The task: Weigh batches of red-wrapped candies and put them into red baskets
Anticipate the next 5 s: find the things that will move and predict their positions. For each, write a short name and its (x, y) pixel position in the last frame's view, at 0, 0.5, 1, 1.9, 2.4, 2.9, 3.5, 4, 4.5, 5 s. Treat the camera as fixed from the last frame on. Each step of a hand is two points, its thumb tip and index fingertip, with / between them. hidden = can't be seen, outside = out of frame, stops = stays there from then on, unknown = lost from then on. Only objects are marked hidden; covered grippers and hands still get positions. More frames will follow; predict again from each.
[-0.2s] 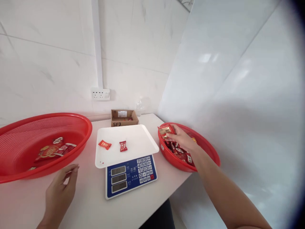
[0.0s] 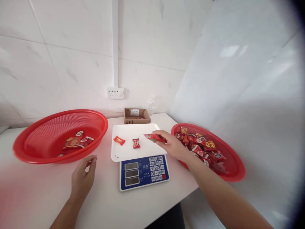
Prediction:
red and gold candy packet: (153, 137) (128, 152) (128, 135) (131, 138) stops
right hand: (156, 141)/(151, 135) (134, 155)/(128, 150) (138, 140)/(135, 131) (189, 151)/(189, 147) unknown

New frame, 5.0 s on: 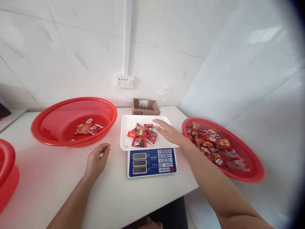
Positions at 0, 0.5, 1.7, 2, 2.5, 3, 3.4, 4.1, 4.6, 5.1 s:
red mesh basket: (7, 170) (7, 170) (7, 170) (7, 170) (7, 170) (7, 170) (7, 170) (74, 115) (87, 117) (87, 117)
small red candy with white lettering: (149, 126) (149, 126) (149, 126) (149, 126) (170, 122) hidden hidden hidden hidden hidden
red and gold candy packet: (140, 130) (140, 130) (140, 130) (140, 130) (140, 130) (140, 130) (140, 130) (140, 130) (140, 129) (119, 105)
left hand: (109, 148)/(109, 146) (103, 144)/(102, 141) (107, 146)/(106, 142) (107, 146)/(106, 144) (106, 146)/(105, 144) (107, 147)/(108, 144) (106, 146)/(106, 142) (104, 132)/(99, 127) (131, 134)/(137, 127) (119, 110)/(123, 106)
right hand: (156, 127)/(153, 121) (203, 149)/(202, 148) (199, 146)/(198, 141) (161, 130)/(157, 125) (169, 125)/(166, 117) (207, 147)/(209, 139) (204, 147)/(201, 141) stops

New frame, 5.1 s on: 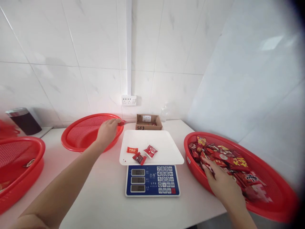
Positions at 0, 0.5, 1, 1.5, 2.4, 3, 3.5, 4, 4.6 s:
red and gold candy packet: (120, 122) (88, 140) stops
red candy packet with white logo: (151, 151) (152, 153) (148, 146) (112, 122) (106, 132) (103, 138) stops
small red candy with white lettering: hidden hidden hidden hidden (197, 159) (131, 149) stops
flat red packet with gold lettering: hidden hidden hidden hidden hidden hidden hidden (221, 149) (154, 138)
left hand: (119, 127)/(124, 123) (155, 165)/(155, 148) (150, 146)/(150, 144) (119, 121)/(116, 120) (107, 141)/(106, 136) (105, 156)/(105, 148) unknown
right hand: (206, 166)/(203, 160) (206, 166)/(203, 159) (205, 165)/(202, 159) (205, 166)/(202, 159) (192, 157)/(193, 151) (174, 144)/(173, 133) (199, 171)/(198, 154) (216, 153)/(215, 149) (148, 142)/(147, 135)

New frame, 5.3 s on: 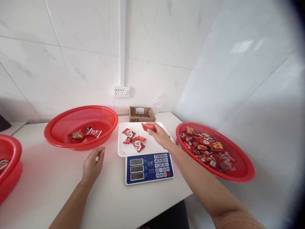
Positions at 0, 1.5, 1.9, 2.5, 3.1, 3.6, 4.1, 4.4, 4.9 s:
flat red packet with gold lettering: (149, 127) (143, 138) stops
small dark red candy: hidden (150, 122) (154, 128) (198, 151) stops
right hand: (148, 130)/(146, 124) (146, 124)/(148, 122) (154, 127)/(156, 125) (195, 152)/(192, 148) stops

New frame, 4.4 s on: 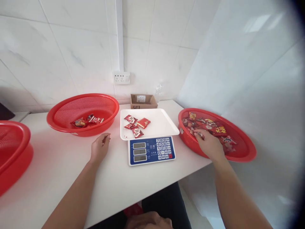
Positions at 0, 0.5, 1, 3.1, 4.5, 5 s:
red mesh basket: (12, 153) (12, 153) (12, 153) hidden (93, 114) (87, 117)

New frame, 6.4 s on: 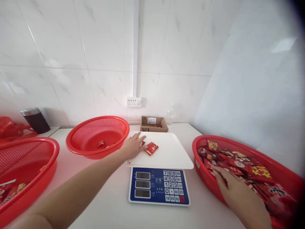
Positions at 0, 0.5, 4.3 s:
left hand: (146, 144)/(144, 136) (151, 149)/(156, 142) (113, 161)/(114, 157)
right hand: (215, 173)/(212, 168) (216, 175)/(211, 169) (196, 145)/(196, 141)

